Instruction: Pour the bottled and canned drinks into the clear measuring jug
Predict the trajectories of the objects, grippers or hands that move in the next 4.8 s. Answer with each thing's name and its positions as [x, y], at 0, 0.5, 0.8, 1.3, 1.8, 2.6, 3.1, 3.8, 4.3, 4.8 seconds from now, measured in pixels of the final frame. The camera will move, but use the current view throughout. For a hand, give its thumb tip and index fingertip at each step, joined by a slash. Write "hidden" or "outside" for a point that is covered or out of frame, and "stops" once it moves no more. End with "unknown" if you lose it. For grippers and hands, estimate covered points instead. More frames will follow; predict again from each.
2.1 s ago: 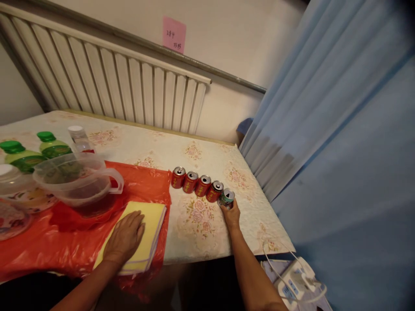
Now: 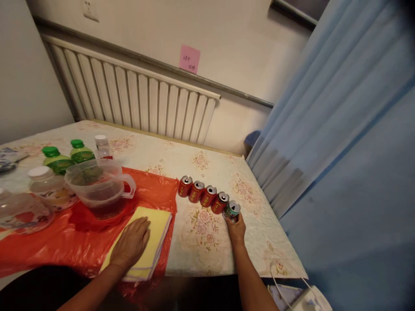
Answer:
clear bottle with red fruit label: [25, 212] [25, 212] [25, 212] [25, 212] [25, 212] [25, 212] outside outside outside hidden
white bottle cap: [1, 192] [1, 192] [1, 192] [1, 192] [1, 192] [1, 192] outside [6, 198] outside outside
right hand: [228, 216]/[234, 210] [228, 217]/[234, 210] [228, 216]/[233, 210] [228, 216]/[233, 211] [227, 216]/[234, 210] [227, 235]/[232, 228] [227, 236]/[230, 230] [227, 236]/[229, 231] stops

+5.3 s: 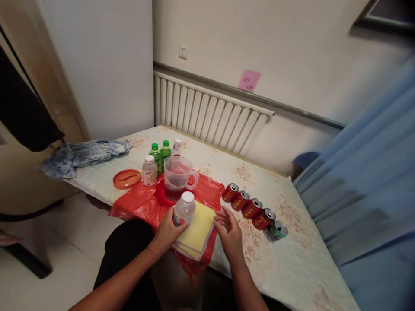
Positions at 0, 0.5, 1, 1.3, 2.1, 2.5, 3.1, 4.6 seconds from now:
clear measuring jug: [177, 176] [177, 176] [177, 176] [177, 176] [177, 176] [177, 176] [176, 175] [232, 218]
clear bottle with red fruit label: [184, 211] [195, 222] [193, 222] [188, 218] [175, 215] [172, 213] [171, 214] [191, 213]
white bottle cap: [187, 197] [204, 213] [209, 211] [216, 209] [203, 216] stops
left hand: [186, 222]/[181, 210] [193, 231]/[193, 216] [193, 234]/[190, 217] [190, 229]/[184, 215] [179, 226]/[173, 214] [175, 223]/[169, 213] [173, 223]/[168, 213] [193, 226]/[187, 211]
right hand: [216, 220]/[221, 207] [199, 219]/[203, 205] [203, 215]/[207, 204] [214, 207]/[213, 207] [206, 213]/[205, 215] [208, 208]/[208, 209] [196, 176]/[194, 180] [254, 200]/[262, 214]

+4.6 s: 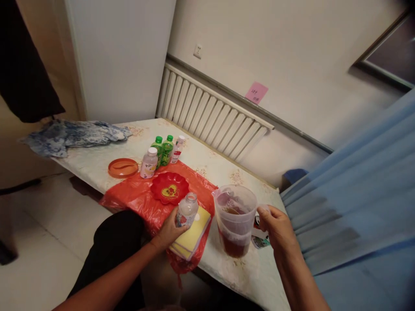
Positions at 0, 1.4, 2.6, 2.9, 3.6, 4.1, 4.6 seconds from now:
clear measuring jug: [235, 221] [202, 177] [198, 171] stops
clear bottle with red fruit label: [187, 212] [176, 177] stops
left hand: [188, 225]/[184, 209] [171, 185]/[173, 174] stops
right hand: [257, 207]/[262, 221] [218, 162]/[227, 173] [207, 153]/[219, 160] stops

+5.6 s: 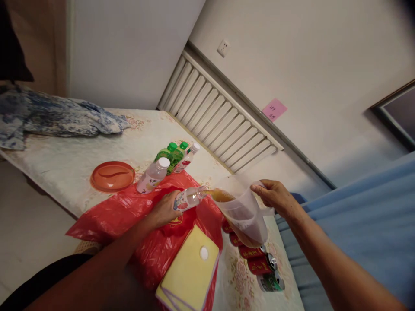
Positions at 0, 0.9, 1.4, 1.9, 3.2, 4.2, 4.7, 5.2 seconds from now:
clear measuring jug: [243, 213] [236, 212] [222, 211] [204, 193] [193, 194] stops
clear bottle with red fruit label: [189, 199] [189, 199] [185, 193] [174, 191] [207, 235] [214, 245] [217, 247] [217, 247]
white bottle cap: [204, 252] [204, 252] [204, 252] [204, 252] hidden hidden [246, 245] [241, 242]
left hand: [179, 211]/[183, 197] [178, 211]/[182, 198] [179, 208]/[180, 189] [174, 207]/[172, 187] [197, 254]/[204, 228] [202, 261]/[209, 240] [204, 262]/[212, 238] [206, 263]/[213, 240]
right hand: [249, 185]/[260, 195] [248, 188]/[259, 199] [258, 196]/[258, 211] [233, 193]/[230, 205] [220, 246]/[218, 238] [218, 255]/[218, 249] [242, 254]/[239, 236] [240, 247]/[235, 235]

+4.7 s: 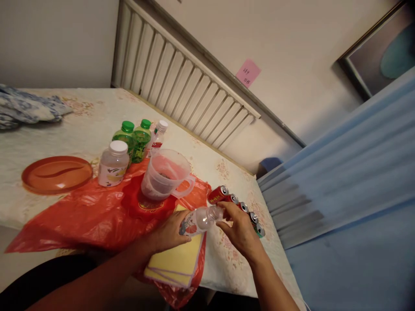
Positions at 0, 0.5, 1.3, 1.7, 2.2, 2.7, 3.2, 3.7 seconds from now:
clear bottle with red fruit label: [199, 220] [199, 221] [198, 222] [199, 220] [198, 219] [199, 218] [199, 221] [223, 219]
white bottle cap: [224, 213] [218, 211] [216, 211] [215, 210] [215, 211] [214, 206] [216, 212] [243, 213]
right hand: [220, 221]/[216, 206] [216, 216]/[210, 207] [211, 212]/[214, 211] [214, 219]/[216, 199] [212, 215]/[214, 205] [197, 233]/[202, 212] [193, 234]/[202, 218] [217, 226]/[225, 217]

